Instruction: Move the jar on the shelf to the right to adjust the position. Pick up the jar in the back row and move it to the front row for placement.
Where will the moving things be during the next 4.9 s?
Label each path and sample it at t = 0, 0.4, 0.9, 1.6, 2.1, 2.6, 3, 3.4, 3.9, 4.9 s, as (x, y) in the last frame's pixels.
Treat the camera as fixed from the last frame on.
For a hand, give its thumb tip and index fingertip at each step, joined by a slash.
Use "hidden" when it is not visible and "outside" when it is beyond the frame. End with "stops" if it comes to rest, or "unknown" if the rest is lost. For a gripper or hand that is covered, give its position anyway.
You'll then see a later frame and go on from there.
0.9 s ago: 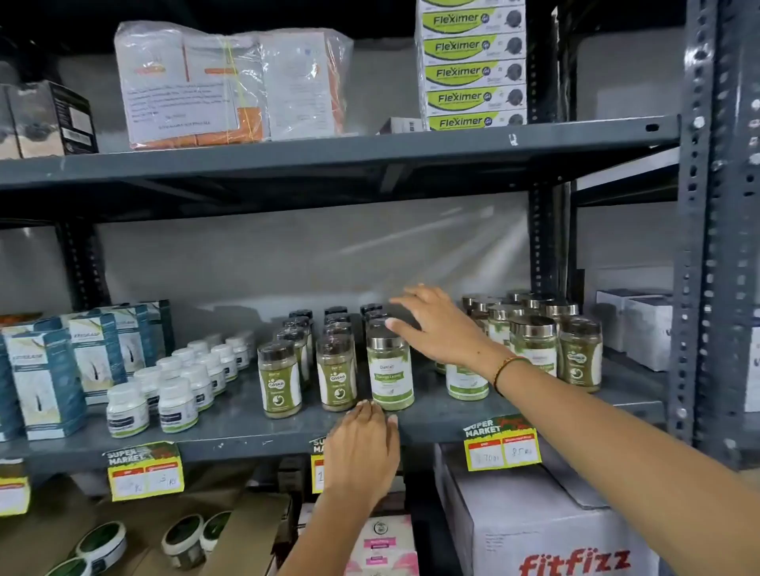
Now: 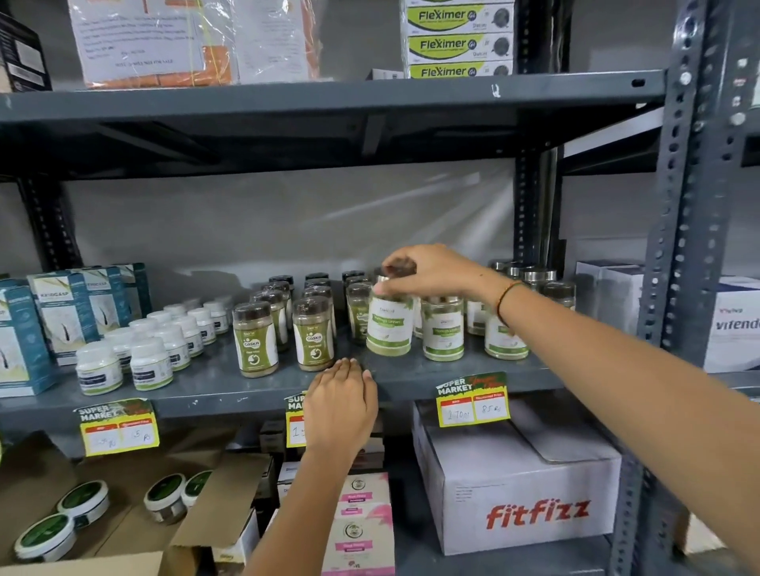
silver-lidded jar with white and green label: (391, 316) (520, 293) (609, 316) stops
dark-lidded jar with olive green label: (558, 299) (558, 299) (558, 299) (558, 299) (558, 299) (555, 317) (554, 280) (485, 214) (385, 309) (371, 329)
right hand: (372, 288)/(381, 269) (498, 258)/(503, 246) (582, 297)/(593, 277) (589, 302)/(604, 291) (550, 242)/(553, 230) (537, 303)/(543, 288) (541, 269)/(541, 246) (473, 203)/(474, 176) (375, 292)/(370, 274) (364, 303)/(362, 276)

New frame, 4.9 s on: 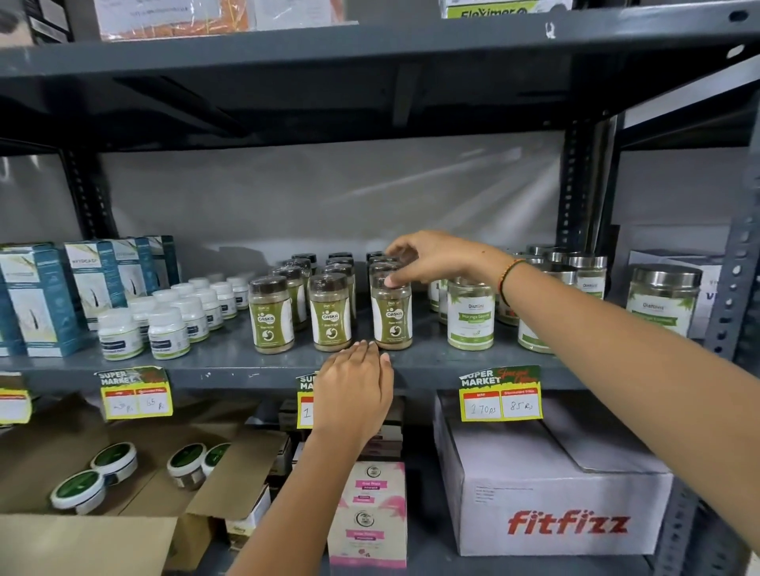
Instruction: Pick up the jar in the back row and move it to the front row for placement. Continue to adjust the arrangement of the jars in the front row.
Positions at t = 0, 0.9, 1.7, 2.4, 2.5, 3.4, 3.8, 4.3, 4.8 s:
silver-lidded jar with white and green label: (661, 304) (661, 304) (647, 313) (646, 305) stops
silver-lidded jar with white and green label: (540, 327) (540, 327) (540, 327) (540, 327) (540, 327) (562, 313) (575, 295) stops
right hand: (384, 281)/(384, 253) (607, 261)/(660, 254) (598, 277)/(621, 272) (582, 259)/(600, 241) (561, 246)/(576, 238) (524, 289)/(531, 260) (421, 261)/(421, 231) (379, 291)/(374, 269) (376, 293)/(377, 270)

